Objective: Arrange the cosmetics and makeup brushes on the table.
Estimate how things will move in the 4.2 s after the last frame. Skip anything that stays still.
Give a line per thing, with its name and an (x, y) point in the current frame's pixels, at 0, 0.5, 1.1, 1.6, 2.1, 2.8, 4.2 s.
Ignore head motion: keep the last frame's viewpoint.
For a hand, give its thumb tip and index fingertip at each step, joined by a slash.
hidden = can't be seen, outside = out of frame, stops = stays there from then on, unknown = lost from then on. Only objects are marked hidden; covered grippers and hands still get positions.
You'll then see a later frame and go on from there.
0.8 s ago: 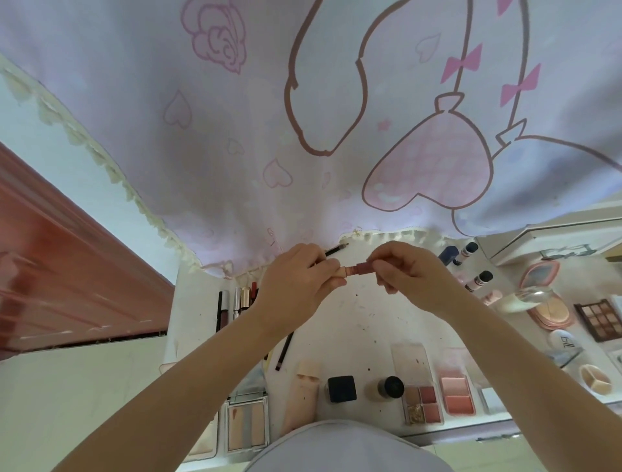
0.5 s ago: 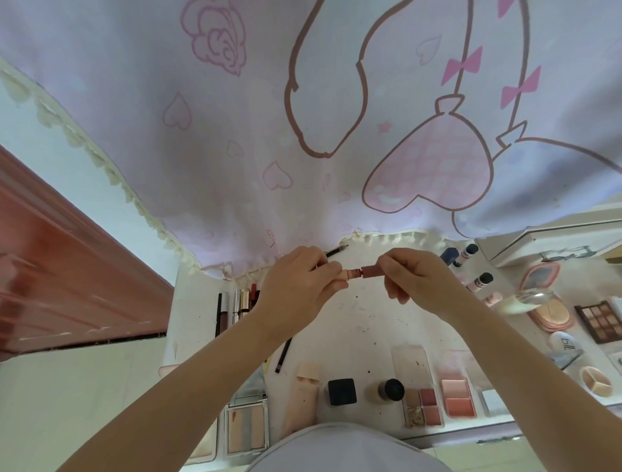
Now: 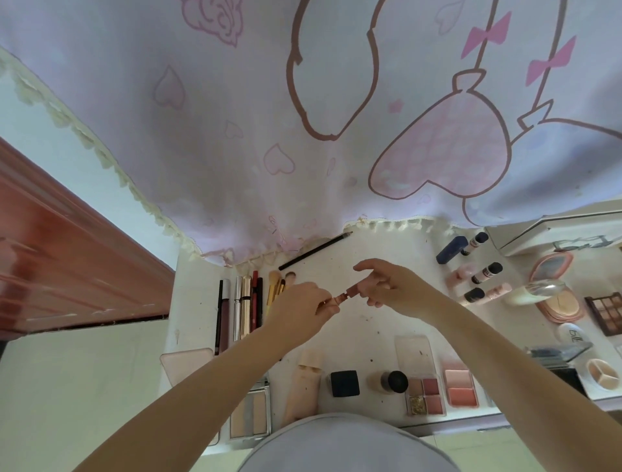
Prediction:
pink lip gloss tube with mauve cap: (340, 298) (310, 296) (297, 276) (294, 315) stops
long black makeup pencil: (314, 251) (314, 251) (328, 259) (351, 259) (311, 261) (333, 266) (300, 319)
left hand: (339, 296)/(327, 303) (312, 303)/(300, 310) (302, 290)/(295, 270) (339, 256)/(327, 265) (305, 257)/(299, 281) (319, 265)/(309, 283) (304, 298)/(294, 298)
right hand: (357, 284)/(347, 272) (350, 250)/(345, 237) (363, 260)/(362, 261) (365, 256)/(383, 263) (398, 239)/(411, 244) (377, 255)/(366, 257) (363, 312)/(372, 271)

